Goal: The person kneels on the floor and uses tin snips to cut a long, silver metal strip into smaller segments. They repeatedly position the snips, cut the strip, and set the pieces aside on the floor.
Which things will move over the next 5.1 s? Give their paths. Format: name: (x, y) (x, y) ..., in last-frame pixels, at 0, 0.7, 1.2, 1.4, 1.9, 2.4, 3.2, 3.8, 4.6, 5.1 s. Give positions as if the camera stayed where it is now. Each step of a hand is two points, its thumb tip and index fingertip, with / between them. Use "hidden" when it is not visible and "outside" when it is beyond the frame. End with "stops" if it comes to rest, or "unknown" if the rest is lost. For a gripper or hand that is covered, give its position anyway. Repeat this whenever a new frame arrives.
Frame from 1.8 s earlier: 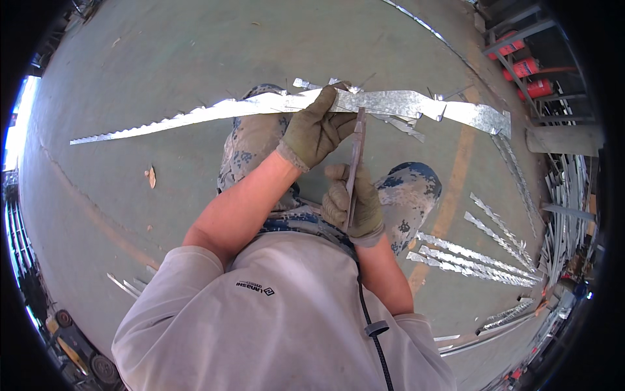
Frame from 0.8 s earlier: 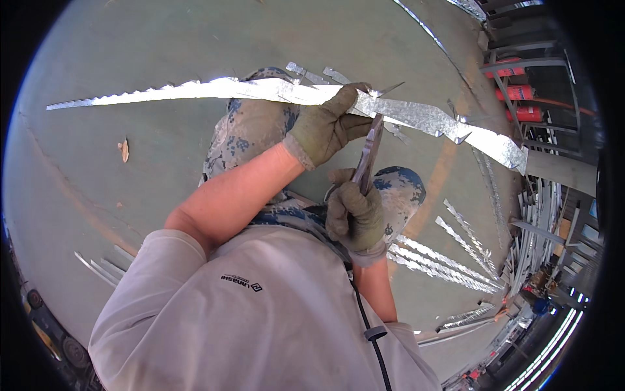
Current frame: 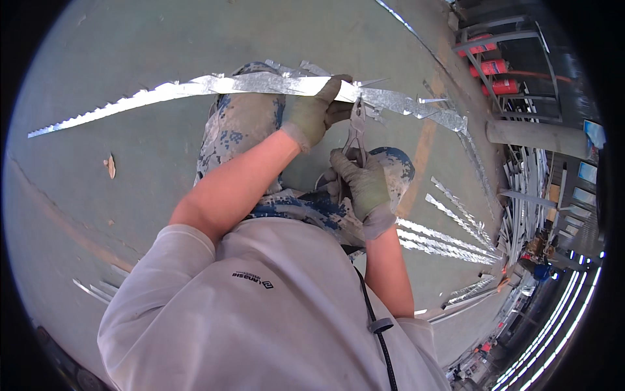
long silver metal strip: (266, 83) (287, 67) (332, 81) (324, 84) (325, 85) (324, 85) (323, 85) (334, 87) (325, 89) (309, 88)
metal snips (pliers): (356, 137) (407, 130) (433, 151) (417, 156) (400, 151) (402, 148) (406, 150) (407, 148) (408, 148) (403, 150)
left hand: (335, 81)/(349, 82) (310, 56)/(330, 52) (351, 71)/(370, 75) (344, 75)/(363, 79) (345, 78)/(362, 81) (346, 78)/(362, 81) (424, 129)/(421, 131) (421, 126)/(420, 131) (398, 96)/(411, 112) (387, 98)/(397, 108)
right hand: (335, 156)/(336, 162) (389, 157)/(382, 157) (430, 166)/(412, 158) (418, 169)/(399, 160) (394, 161)/(384, 159) (395, 161)/(398, 153) (394, 161)/(401, 150) (415, 172)/(394, 149) (388, 168)/(383, 170) (384, 164)/(380, 170)

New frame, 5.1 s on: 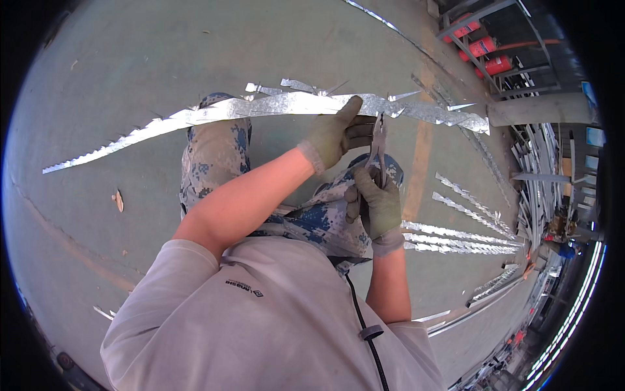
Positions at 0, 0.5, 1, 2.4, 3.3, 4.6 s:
long silver metal strip: (271, 105) (259, 102) (251, 104) (254, 104) (251, 107) (244, 105)
metal snips (pliers): (378, 152) (371, 155) (339, 149) (330, 160) (332, 146) (327, 145)
left hand: (353, 99)/(368, 107) (303, 95)/(320, 95) (308, 95)/(322, 94) (330, 110)/(335, 112) (306, 89)/(324, 89) (254, 95)/(267, 85)
right hand: (357, 169)/(357, 177) (365, 172)/(344, 168) (331, 169)/(330, 158) (347, 167)/(302, 162) (327, 173)/(307, 170) (310, 168)/(311, 173)

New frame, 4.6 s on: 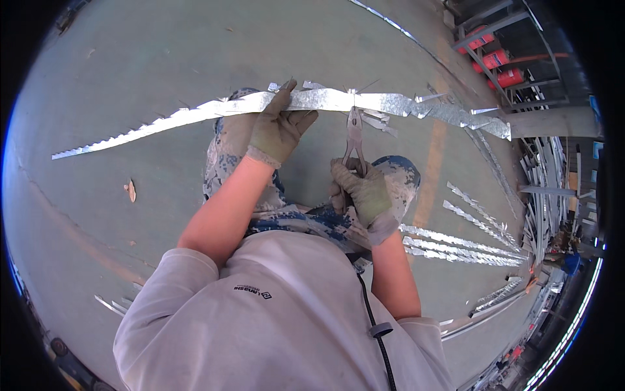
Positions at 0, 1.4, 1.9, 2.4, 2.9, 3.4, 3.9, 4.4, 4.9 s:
long silver metal strip: (273, 102) (298, 98) (298, 99) (300, 99) stops
metal snips (pliers): (353, 145) (389, 150) (390, 149) (387, 147) (387, 149) (389, 151) (386, 162) (388, 149) (389, 147)
left hand: (284, 92)/(296, 85) (347, 94)/(364, 93) (349, 97)/(367, 97) (376, 114)/(383, 115) (392, 122)/(396, 121) (396, 123)/(400, 124) (397, 122)/(402, 124) (388, 111)/(396, 121) (373, 100)/(386, 105)
right hand: (336, 165)/(336, 171) (379, 164)/(379, 156) (380, 163)/(386, 157) (375, 162)/(381, 155) (377, 162)/(386, 152) (378, 161)/(389, 153) (397, 172)/(372, 168) (391, 171)/(366, 155) (377, 170)/(364, 170)

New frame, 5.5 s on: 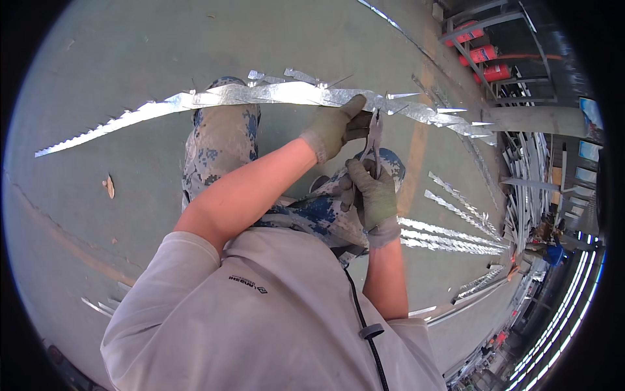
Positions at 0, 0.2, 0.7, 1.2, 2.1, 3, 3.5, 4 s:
long silver metal strip: (269, 93) (267, 94) (260, 94) (257, 93) (259, 93) (262, 92) (259, 91) (256, 94)
metal snips (pliers): (372, 149) (370, 146) (338, 150) (334, 146) (327, 142) (327, 155) (328, 137) (331, 138)
left hand: (357, 95)/(364, 102) (310, 85)/(326, 90) (300, 82)/(315, 84) (301, 82)/(316, 84) (326, 99)/(332, 102) (330, 99)/(337, 107) (298, 78)/(316, 80) (307, 81)/(323, 79)
right hand: (352, 162)/(352, 169) (357, 158)/(346, 161) (336, 163)/(325, 161) (325, 160)/(327, 152) (312, 153)/(326, 147) (342, 157)/(307, 148) (331, 160)/(305, 150) (312, 162)/(308, 164)

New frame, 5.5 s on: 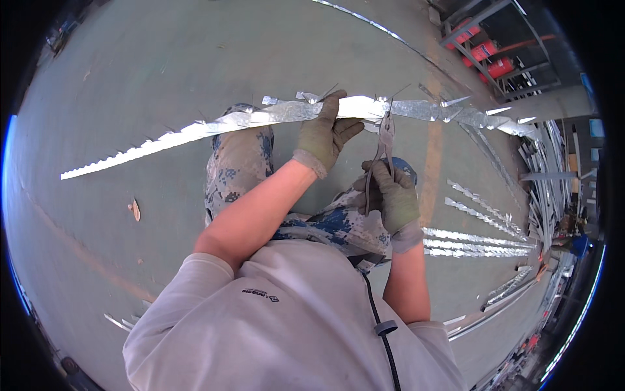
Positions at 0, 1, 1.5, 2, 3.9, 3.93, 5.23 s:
long silver metal strip: (288, 111) (290, 117) (292, 117) (297, 117) (292, 118) (292, 118) (275, 119)
metal snips (pliers): (385, 151) (368, 163) (362, 162) (361, 161) (364, 156) (363, 158) (339, 170)
left hand: (328, 97)/(341, 95) (342, 107)/(355, 107) (343, 108)/(354, 108) (366, 130)/(369, 130) (353, 116)/(362, 122) (353, 116)/(362, 123) (312, 113)/(319, 114)
right hand: (373, 165)/(364, 169) (360, 174)/(358, 173) (350, 169)/(349, 171) (348, 164)/(349, 169) (343, 172)/(346, 186) (342, 171)/(346, 186) (337, 181)/(327, 186)

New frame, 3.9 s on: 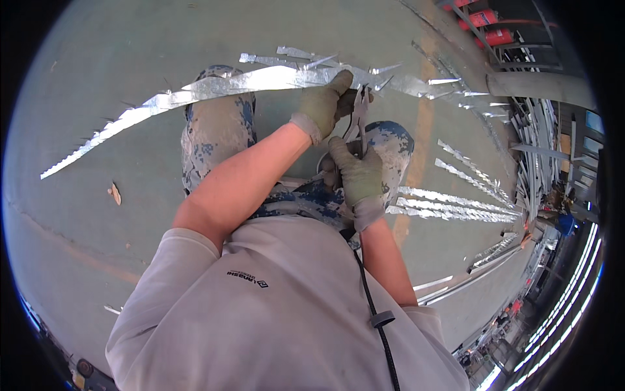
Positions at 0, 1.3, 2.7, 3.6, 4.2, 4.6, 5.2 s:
long silver metal strip: (273, 77) (253, 80) (240, 83) (242, 79) (247, 82) (252, 77) (315, 67)
metal snips (pliers): (358, 122) (330, 135) (311, 128) (312, 120) (317, 118) (311, 116) (303, 117)
left hand: (346, 75)/(356, 81) (297, 70)/(305, 71) (318, 91)/(325, 91) (279, 61)/(299, 61) (294, 68)/(306, 70) (290, 67)/(301, 66) (257, 63)/(272, 57)
right hand: (334, 138)/(338, 153) (329, 149)/(316, 153) (293, 139)/(292, 142) (313, 148)/(289, 155) (296, 147)/(309, 156) (289, 140)/(304, 148) (288, 145)/(289, 152)

